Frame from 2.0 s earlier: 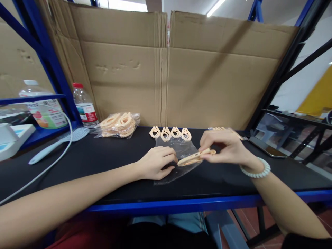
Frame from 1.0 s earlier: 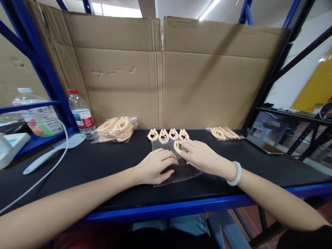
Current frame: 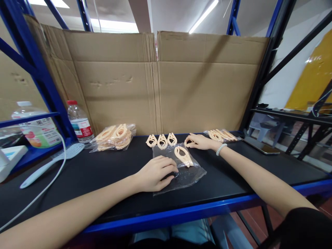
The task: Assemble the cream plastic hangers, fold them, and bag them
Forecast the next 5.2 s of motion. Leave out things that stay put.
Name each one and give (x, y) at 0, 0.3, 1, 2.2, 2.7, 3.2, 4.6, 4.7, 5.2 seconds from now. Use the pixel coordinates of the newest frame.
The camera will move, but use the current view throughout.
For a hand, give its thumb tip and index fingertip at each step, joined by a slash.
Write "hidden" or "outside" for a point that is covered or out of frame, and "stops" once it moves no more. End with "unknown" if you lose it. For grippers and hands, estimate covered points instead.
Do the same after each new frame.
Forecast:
cream folding hanger: (190, 142) (197, 142) (190, 159) (169, 162) (167, 168) (166, 170) (161, 161) stops
cream folding hanger: (172, 140) (172, 140) (172, 140) (172, 140) (172, 140) (172, 140) (172, 140) (172, 140) (188, 144)
clear plastic bag: (177, 168) (178, 168) (176, 168) (179, 173) (179, 176) (177, 174) stops
left hand: (173, 176)/(178, 173) (171, 172)/(179, 173) (167, 170)/(178, 168) (168, 191)/(185, 179) (161, 189)/(168, 194) (157, 190)/(167, 182) (159, 190)/(170, 177) stops
right hand: (189, 145)/(185, 143) (204, 147)/(193, 138) (194, 154)/(193, 151) unknown

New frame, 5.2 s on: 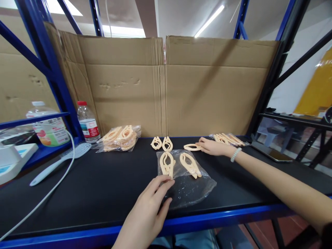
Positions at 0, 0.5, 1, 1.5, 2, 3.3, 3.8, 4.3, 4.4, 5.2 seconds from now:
cream folding hanger: (193, 147) (209, 163) (189, 161) stops
cream folding hanger: (167, 144) (167, 144) (167, 144) (167, 145) (176, 144) (168, 161) stops
cream folding hanger: (156, 143) (156, 143) (156, 143) (156, 143) (156, 143) (156, 143) (163, 145) (194, 184) (196, 193) (180, 162)
left hand: (167, 196)/(177, 183) (168, 197)/(178, 176) (168, 196)/(179, 175) (167, 197)/(179, 179) (167, 197)/(178, 177) (166, 198)/(178, 178) (166, 198)/(178, 178) (166, 197)/(176, 175) (166, 197)/(176, 174) (158, 196)/(170, 190)
right hand: (201, 148)/(196, 147) (221, 159)/(223, 152) (193, 177)/(195, 179) (176, 142)/(168, 142) (184, 142)/(181, 143) (170, 141)/(161, 140) (170, 145)/(166, 143) (219, 187)/(207, 182) (216, 203)/(202, 198) (219, 179)/(206, 176)

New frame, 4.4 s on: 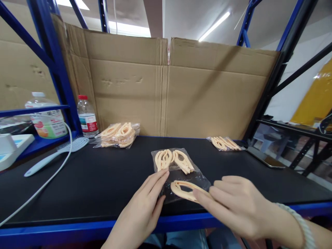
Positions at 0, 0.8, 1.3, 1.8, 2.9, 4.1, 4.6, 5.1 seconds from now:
cream folding hanger: (182, 162) (182, 162) (184, 174) (183, 179) (178, 160) (123, 120) hidden hidden
cream folding hanger: (161, 160) (161, 160) (160, 176) (156, 181) (151, 165) (106, 122) hidden hidden
cream folding hanger: (184, 160) (184, 160) (185, 172) (182, 176) (178, 158) (122, 118) hidden hidden
cream folding hanger: (166, 158) (166, 158) (164, 175) (160, 180) (155, 164) (107, 121) hidden hidden
cream folding hanger: (190, 192) (177, 161) (177, 174) (174, 178) (169, 160) (117, 120) hidden hidden
clear plastic bag: (178, 174) (178, 174) (176, 180) (172, 185) (165, 161) (113, 121) (120, 127) (120, 127)
clear plastic bag: (225, 144) (225, 144) (225, 144) (225, 144) (225, 144) (225, 144) (225, 144) (209, 146)
left hand: (161, 194)/(172, 173) (153, 193)/(165, 188) (154, 187)/(153, 182) (148, 207)/(163, 196) (135, 150)/(136, 152) (104, 109)/(104, 112) (110, 115)/(111, 115) (171, 165)/(176, 161)
right hand: (208, 202)/(196, 196) (213, 180)/(201, 177) (202, 173)/(204, 170) (206, 187)/(193, 186) (189, 139)/(185, 146) (127, 104)/(126, 108) (170, 125)/(171, 129) unknown

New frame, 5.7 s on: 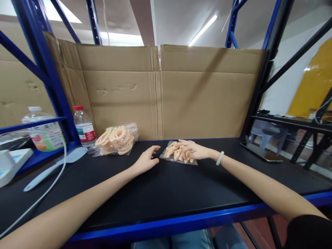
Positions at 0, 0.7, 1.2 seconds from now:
clear plastic bag: (179, 152) (172, 157) (170, 152)
left hand: (158, 161)/(162, 150) (166, 163)/(171, 163) (163, 147)/(165, 146)
right hand: (189, 158)/(184, 161) (179, 172)/(172, 153) (180, 157)/(173, 151)

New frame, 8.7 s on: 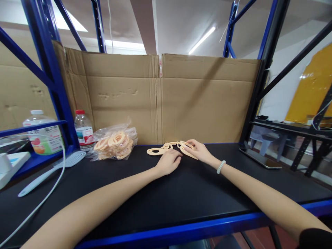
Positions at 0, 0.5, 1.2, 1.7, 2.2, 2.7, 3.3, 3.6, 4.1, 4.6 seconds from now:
cream folding hanger: (179, 154) (171, 166) (169, 160) (166, 177) (162, 184) (162, 186) (160, 176) (157, 169) (163, 171) (165, 168)
cream plastic hanger arm: hidden hidden (179, 156) (190, 157) (188, 163) (187, 170) (192, 147) (188, 162) (186, 160) (183, 157)
left hand: (181, 157)/(183, 157) (170, 161)/(171, 157) (160, 151)/(158, 154) (174, 163)/(172, 166) (174, 168)/(173, 177) (175, 170)/(169, 180) (172, 162)/(172, 170) (165, 159)/(167, 157) (165, 160)/(169, 157) (170, 157)/(170, 163)
right hand: (185, 149)/(186, 144) (173, 175)/(170, 152) (180, 160)/(185, 163) (179, 162)/(183, 161) (176, 168)/(177, 168) (180, 167)/(178, 175) (184, 154)/(181, 156) (189, 168)/(182, 150) (172, 186)/(166, 182) (173, 178)/(174, 176)

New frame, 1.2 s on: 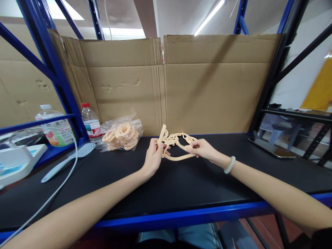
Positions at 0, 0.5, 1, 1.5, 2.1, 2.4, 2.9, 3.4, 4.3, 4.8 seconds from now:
cream folding hanger: (174, 150) (171, 166) (168, 172) (168, 174) (165, 165) (163, 159) (168, 161) (170, 158) (166, 151) (166, 151)
cream plastic hanger arm: (185, 147) (196, 147) (194, 152) (193, 159) (198, 137) (193, 152) (191, 150) (189, 147) (195, 143) (186, 155)
left hand: (165, 142)/(163, 144) (179, 153)/(178, 156) (180, 158)/(179, 166) (181, 159)/(175, 169) (177, 152)/(177, 160) (170, 149)/(172, 147) (170, 151)/(174, 147) (175, 147)/(175, 153) (167, 145)/(168, 149) (165, 144)/(167, 148)
right hand: (185, 150)/(191, 153) (184, 152)/(188, 151) (182, 157)/(182, 158) (186, 157)/(183, 165) (189, 144)/(187, 146) (194, 157)/(187, 141) (178, 175)/(172, 170) (179, 167)/(180, 165) (185, 152)/(186, 155) (188, 165)/(187, 163)

